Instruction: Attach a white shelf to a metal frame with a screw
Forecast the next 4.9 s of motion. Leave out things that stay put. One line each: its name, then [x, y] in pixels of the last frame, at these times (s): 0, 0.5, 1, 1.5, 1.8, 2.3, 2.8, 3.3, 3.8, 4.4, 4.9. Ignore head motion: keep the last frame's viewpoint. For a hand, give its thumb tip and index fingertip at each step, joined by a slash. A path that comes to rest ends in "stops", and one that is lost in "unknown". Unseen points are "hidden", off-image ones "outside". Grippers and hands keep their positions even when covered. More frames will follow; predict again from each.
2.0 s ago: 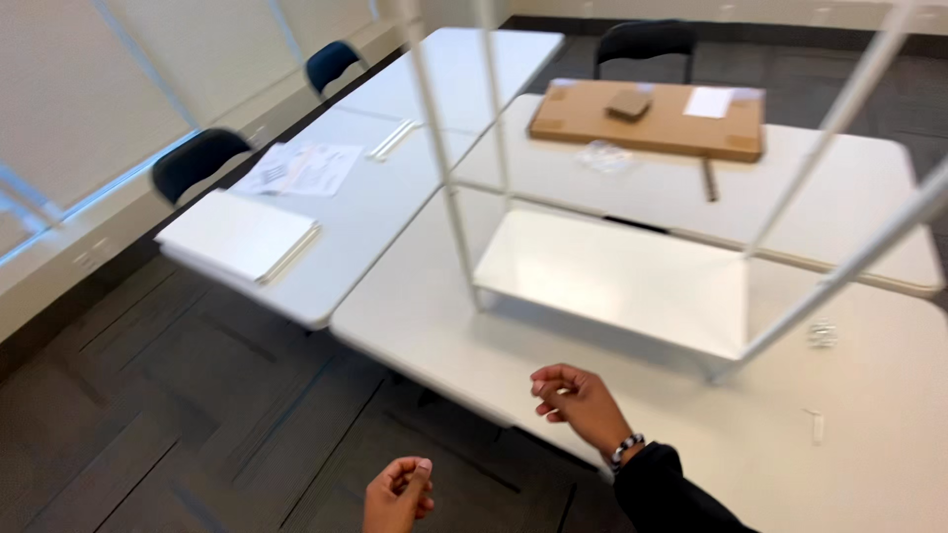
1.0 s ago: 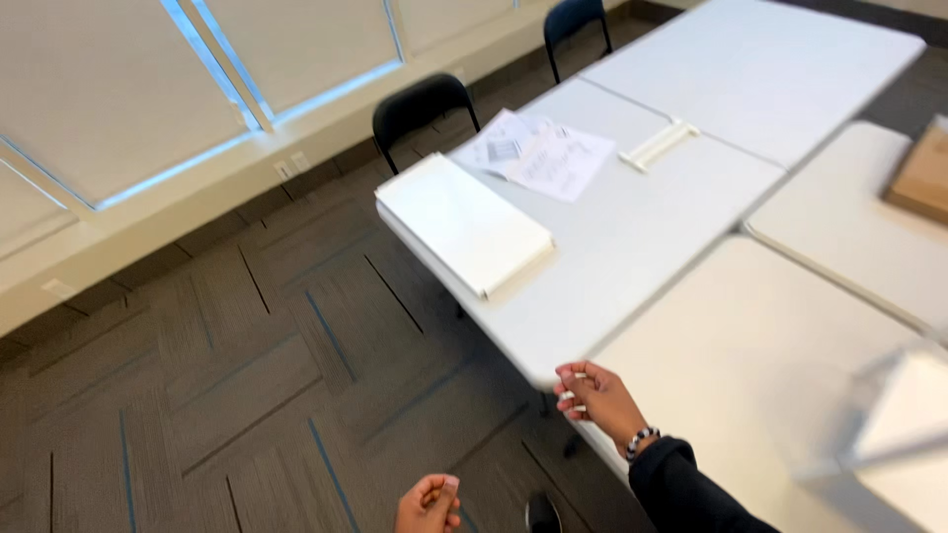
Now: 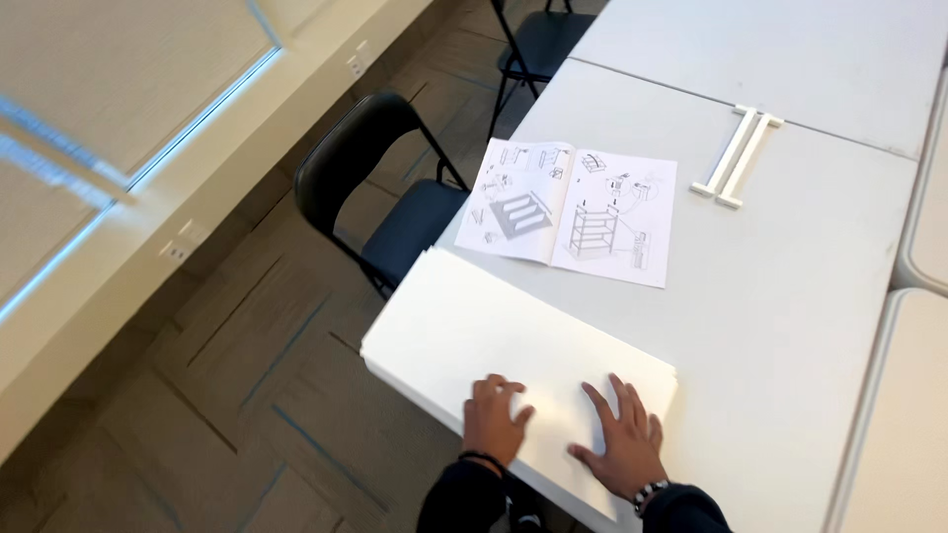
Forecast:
white shelf panel: [515, 378] [532, 326] [536, 324] [539, 320] [540, 322] [611, 289] outside hidden hidden hidden hidden
left hand: [530, 408]/[523, 393] [561, 359]/[562, 322] [572, 295]/[561, 260] [569, 292]/[559, 257] [562, 293]/[555, 261] [619, 271]/[621, 266] [869, 517]/[921, 529] unknown
right hand: [569, 448]/[585, 386] [620, 401]/[633, 382] [571, 382]/[575, 390] [573, 374]/[589, 386] [571, 362]/[590, 390] [629, 333]/[641, 319] outside unknown

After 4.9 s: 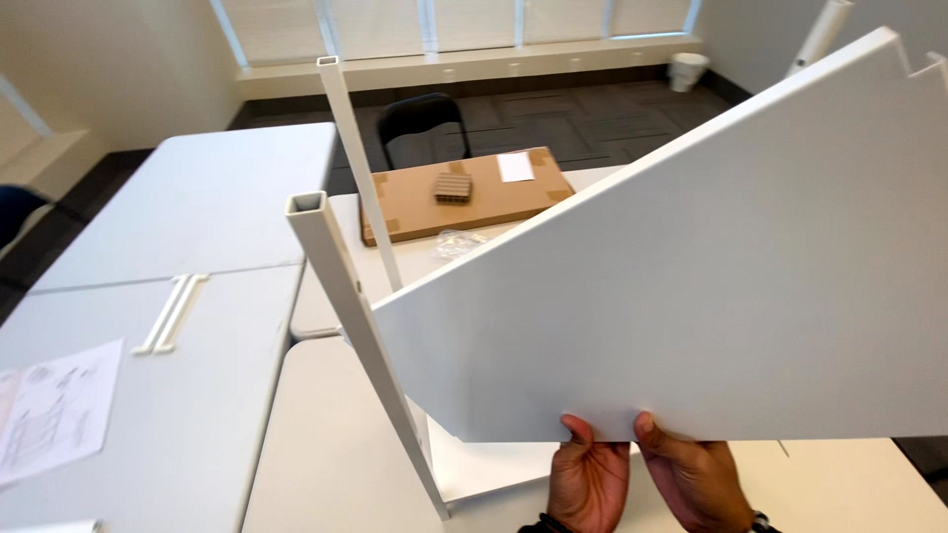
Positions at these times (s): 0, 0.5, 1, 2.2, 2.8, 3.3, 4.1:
white shelf panel: [681, 289] [622, 285] [628, 306] [620, 326] [604, 316] [592, 330] [582, 327]
left hand: [571, 416]/[570, 380] [573, 388]/[558, 361] [594, 381]/[565, 364] [628, 385]/[579, 396] [594, 378]/[542, 373] [574, 390]/[535, 383] [572, 391]/[528, 382]
right hand: [641, 418]/[653, 364] [637, 366]/[616, 333] [658, 367]/[632, 342] [650, 393]/[653, 411] [677, 363]/[672, 338] [660, 382]/[648, 363] [655, 383]/[645, 362]

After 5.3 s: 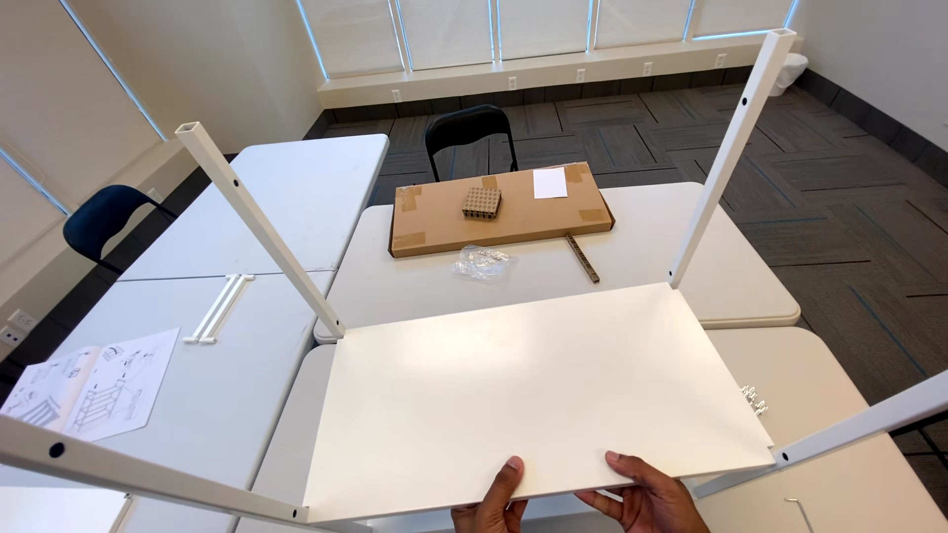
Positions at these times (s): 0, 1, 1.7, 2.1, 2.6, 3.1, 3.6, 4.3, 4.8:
white shelf panel: [521, 397] [518, 417] [521, 426] [521, 428] [513, 427] stops
left hand: [518, 462]/[483, 443] [515, 475]/[481, 459] [517, 486]/[489, 474] [517, 495]/[505, 488] [628, 527]/outside [793, 491]/[774, 443] [796, 453]/[794, 494] [733, 461]/[730, 496] [733, 469]/[722, 502]
right hand: [607, 456]/[611, 424] [593, 472]/[590, 455] [607, 475]/[609, 459] [618, 479]/[615, 466] [658, 500]/[637, 495] [787, 513]/[766, 502] [816, 453]/[791, 447] [781, 409]/[780, 406] [780, 406]/[777, 411]

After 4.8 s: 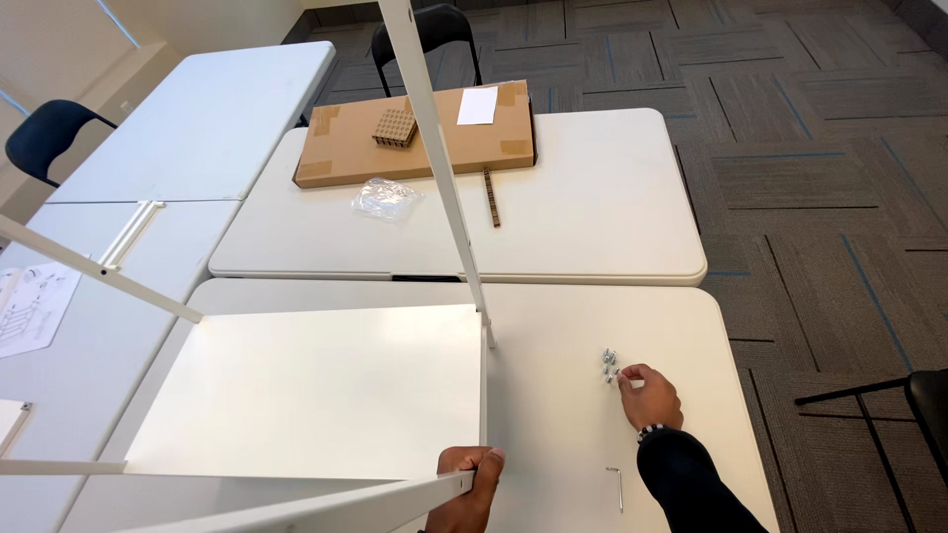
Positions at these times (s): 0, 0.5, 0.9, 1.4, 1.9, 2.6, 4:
small metal screw: [618, 375] [579, 420] [498, 466] [470, 472] [477, 466] hidden hidden
left hand: [494, 451]/[464, 484] [505, 450]/[494, 479] [462, 490]/[468, 461] [450, 492]/[462, 459] [433, 485]/[440, 459] [399, 492]/[415, 494] [345, 455]/[355, 446]
right hand: [624, 378]/[622, 382] [582, 412]/[580, 410] [502, 472]/[498, 459] [482, 479]/[488, 465] [475, 486]/[489, 453] [490, 480]/[510, 450] [384, 451]/[391, 440]

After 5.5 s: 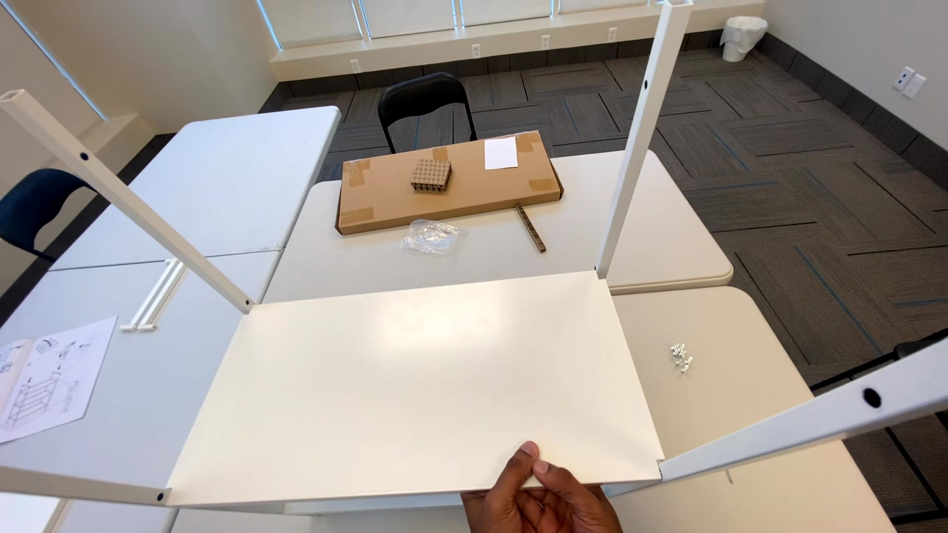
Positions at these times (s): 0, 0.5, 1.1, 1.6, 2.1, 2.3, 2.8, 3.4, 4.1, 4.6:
white shelf panel: [422, 382] [424, 391] [415, 391] [411, 396] [408, 380] [404, 374] [398, 373] [380, 365] [394, 374] [400, 374]
left hand: [534, 449]/[490, 428] [527, 458]/[486, 430] [516, 464]/[470, 442] [507, 464]/[462, 438] [513, 447]/[473, 419] [516, 437]/[476, 410] [513, 433]/[472, 405] [510, 437]/[471, 408] [509, 441]/[473, 413] [509, 442]/[475, 417]
right hand: [537, 467]/[534, 434] [694, 511]/[693, 489] [659, 511]/[664, 489] unknown

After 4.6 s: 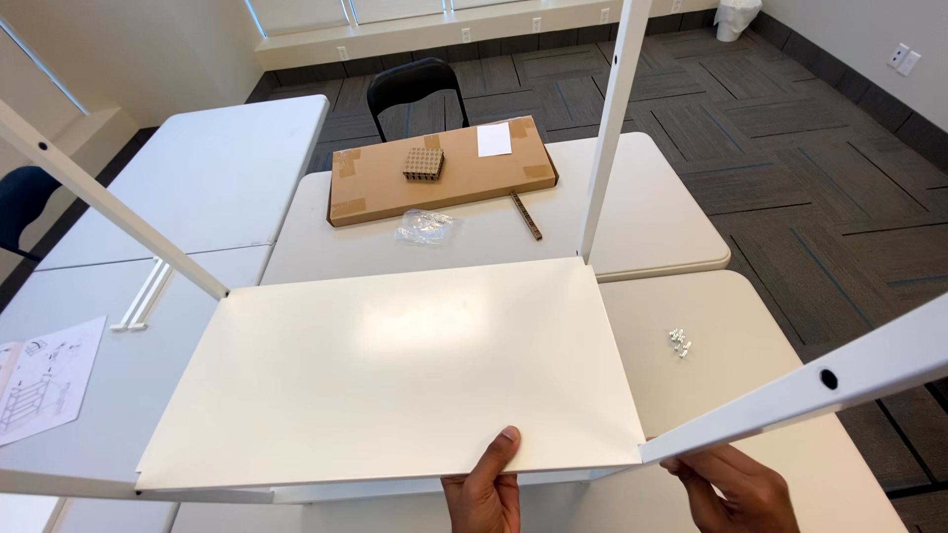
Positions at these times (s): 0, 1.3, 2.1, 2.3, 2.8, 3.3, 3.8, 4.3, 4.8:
white shelf panel: [400, 367] [401, 361] [399, 341] stops
left hand: [513, 433]/[477, 409] [515, 419]/[480, 393] [505, 393]/[483, 387] [506, 392]/[484, 386] [506, 391]/[478, 378] [506, 391]/[477, 378] [505, 392]/[479, 383] [506, 395]/[470, 374] [506, 395]/[467, 369]
right hand: [677, 461]/[667, 455] [677, 445]/[667, 457] [668, 394]/[647, 427] [657, 402]/[635, 415] [661, 394]/[654, 426] [653, 406]/[639, 407] [650, 402]/[650, 426] [646, 398]/[667, 441] [651, 403]/[658, 432]

